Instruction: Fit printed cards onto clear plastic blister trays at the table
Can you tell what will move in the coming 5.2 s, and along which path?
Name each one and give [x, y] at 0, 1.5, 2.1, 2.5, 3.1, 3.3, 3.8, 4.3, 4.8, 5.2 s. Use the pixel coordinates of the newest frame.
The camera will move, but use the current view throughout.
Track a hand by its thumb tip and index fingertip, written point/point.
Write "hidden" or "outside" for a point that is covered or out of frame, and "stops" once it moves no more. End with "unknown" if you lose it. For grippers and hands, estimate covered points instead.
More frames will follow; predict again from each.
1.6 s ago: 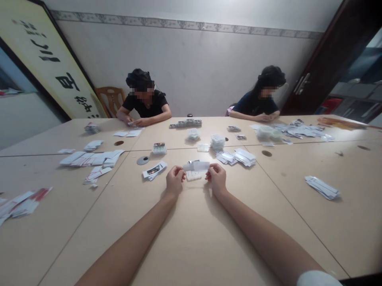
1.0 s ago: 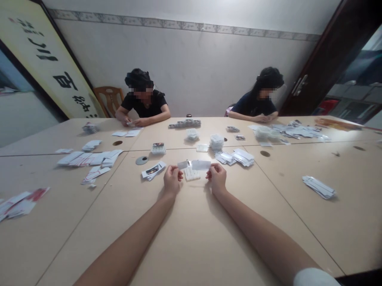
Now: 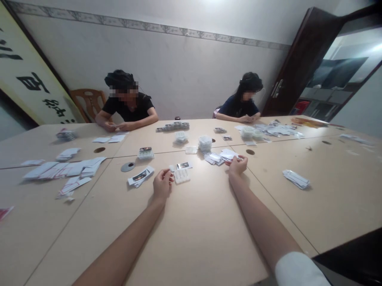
clear plastic blister tray: [181, 176] hidden hidden [183, 179] [182, 177] [182, 176] [179, 171] [165, 117] [144, 116] [156, 117]
black printed label: [172, 168] [193, 167] [194, 169] [197, 168] [198, 160] [199, 159] [197, 161] [186, 113] [180, 114] [180, 116]
left hand: [171, 169]/[172, 171] [188, 189]/[196, 179] [188, 192]/[197, 180] [179, 185]/[185, 176] [183, 183]/[176, 169] [182, 183]/[176, 171] [182, 180]/[174, 166] [167, 123]/[159, 110] [145, 116]/[138, 106] [164, 122]/[151, 110]
right hand: [236, 153]/[237, 153] [196, 164]/[195, 166] [191, 169]/[194, 170] [194, 167]/[196, 169] [189, 172]/[199, 159] [190, 171]/[199, 160] [190, 168]/[197, 161] [183, 108]/[188, 116] [173, 110]/[181, 117] [173, 117]/[178, 119]

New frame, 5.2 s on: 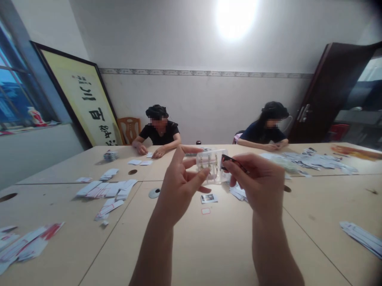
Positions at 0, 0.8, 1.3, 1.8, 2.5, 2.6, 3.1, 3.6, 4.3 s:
black printed label: [229, 163] [215, 167] [219, 166] stops
left hand: [215, 168]/[200, 154] [219, 163]/[210, 157] [217, 162]/[211, 158] [217, 161]/[213, 159] [217, 158]/[214, 158] [218, 158]/[214, 158] [219, 161]/[212, 159] [219, 161]/[211, 159] [224, 165]/[212, 159]
right hand: [223, 164]/[228, 165] [216, 167]/[216, 171] [220, 163]/[221, 167] stops

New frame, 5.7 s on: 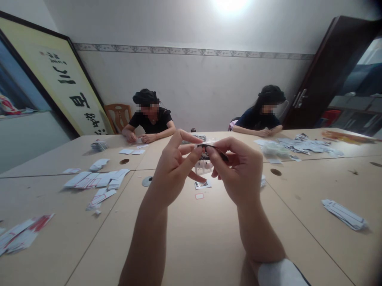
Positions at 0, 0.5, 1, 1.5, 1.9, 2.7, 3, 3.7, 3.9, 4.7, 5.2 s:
black printed label: [208, 152] [208, 151] [208, 150] [205, 148] [204, 148] [204, 148] [205, 148] [207, 148] [207, 147] [204, 146] [203, 146]
left hand: [207, 149]/[199, 147] [209, 149]/[200, 146] [207, 144]/[199, 145] [203, 145]/[198, 145] [200, 147]/[199, 146] [204, 146]/[198, 147] [201, 144]/[196, 144] [202, 144]/[194, 145] [200, 145]/[192, 145] [196, 142]/[187, 143] [198, 142]/[188, 143]
right hand: [209, 151]/[210, 157] [209, 151]/[211, 157] [208, 149]/[210, 156] [205, 147]/[206, 152] [203, 146]/[204, 151] [203, 146]/[212, 153] [207, 148]/[219, 152] [217, 142]/[220, 149] [218, 141]/[224, 149] [217, 145]/[217, 137] [219, 144]/[215, 142]

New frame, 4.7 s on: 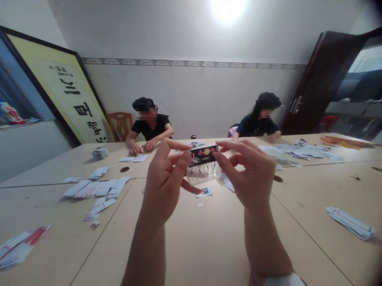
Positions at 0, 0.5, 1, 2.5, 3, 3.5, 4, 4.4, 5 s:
clear plastic blister tray: [205, 162] [204, 162] [206, 163] [198, 155] [198, 156] [198, 157] [198, 157] [199, 156] [201, 155]
left hand: [196, 151]/[187, 152] [197, 151]/[188, 152] [209, 160]/[191, 153] [203, 162]/[193, 152] [204, 161]/[195, 152] [203, 161]/[196, 152] [208, 163]/[195, 153] [208, 160]/[193, 150] [210, 159]/[194, 150]
right hand: [216, 153]/[216, 145] [218, 152]/[214, 151] [222, 148]/[217, 153] [213, 153]/[209, 157] [213, 154]/[212, 159] [213, 156]/[211, 160] [210, 155]/[215, 156] [209, 153]/[213, 144] [211, 151]/[214, 153]

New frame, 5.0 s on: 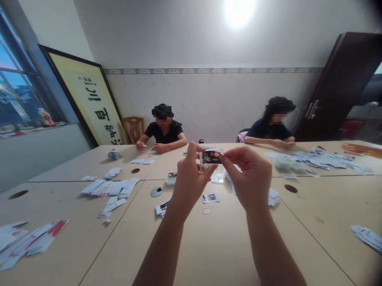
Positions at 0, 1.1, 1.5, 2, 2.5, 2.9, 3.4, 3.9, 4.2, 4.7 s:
clear plastic blister tray: [211, 160] [212, 160] [216, 161] stops
left hand: [219, 164]/[204, 155] [225, 166]/[205, 155] [229, 174]/[204, 156] [210, 152]/[202, 156] [210, 154]/[205, 156] [214, 158]/[208, 158] [213, 159]/[207, 159] [215, 158]/[210, 160] [212, 158]/[209, 160] [211, 155]/[206, 157]
right hand: [221, 156]/[224, 159] [224, 159]/[224, 160] [229, 155]/[230, 158] [227, 155]/[230, 159] [226, 152]/[229, 157] [227, 151]/[231, 157] [227, 151]/[232, 157] [226, 151]/[231, 155] [225, 149]/[229, 153] [222, 149]/[227, 153]

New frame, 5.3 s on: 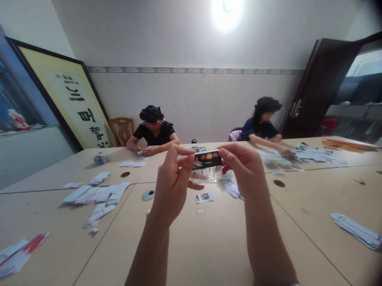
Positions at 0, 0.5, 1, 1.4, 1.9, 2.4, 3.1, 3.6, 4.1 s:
clear plastic blister tray: [207, 165] [202, 164] [200, 165] [201, 163] [185, 156] [167, 178] stops
black printed label: [208, 160] [201, 156] [202, 159] [202, 158] [186, 151] [168, 175] stops
left hand: [197, 156]/[192, 158] [205, 161]/[188, 154] [195, 162]/[192, 152] [198, 162]/[197, 149] [179, 152]/[180, 142] [166, 170]/[163, 171] [140, 158]/[139, 156] [79, 169]/[75, 172] [87, 163]/[87, 162]
right hand: [219, 149]/[216, 153] [211, 162]/[209, 153] [209, 161]/[203, 151] [205, 177]/[199, 149] [194, 169]/[191, 139] [193, 168]/[193, 156] [203, 178]/[205, 175] [204, 196]/[205, 193] [200, 193]/[200, 189]

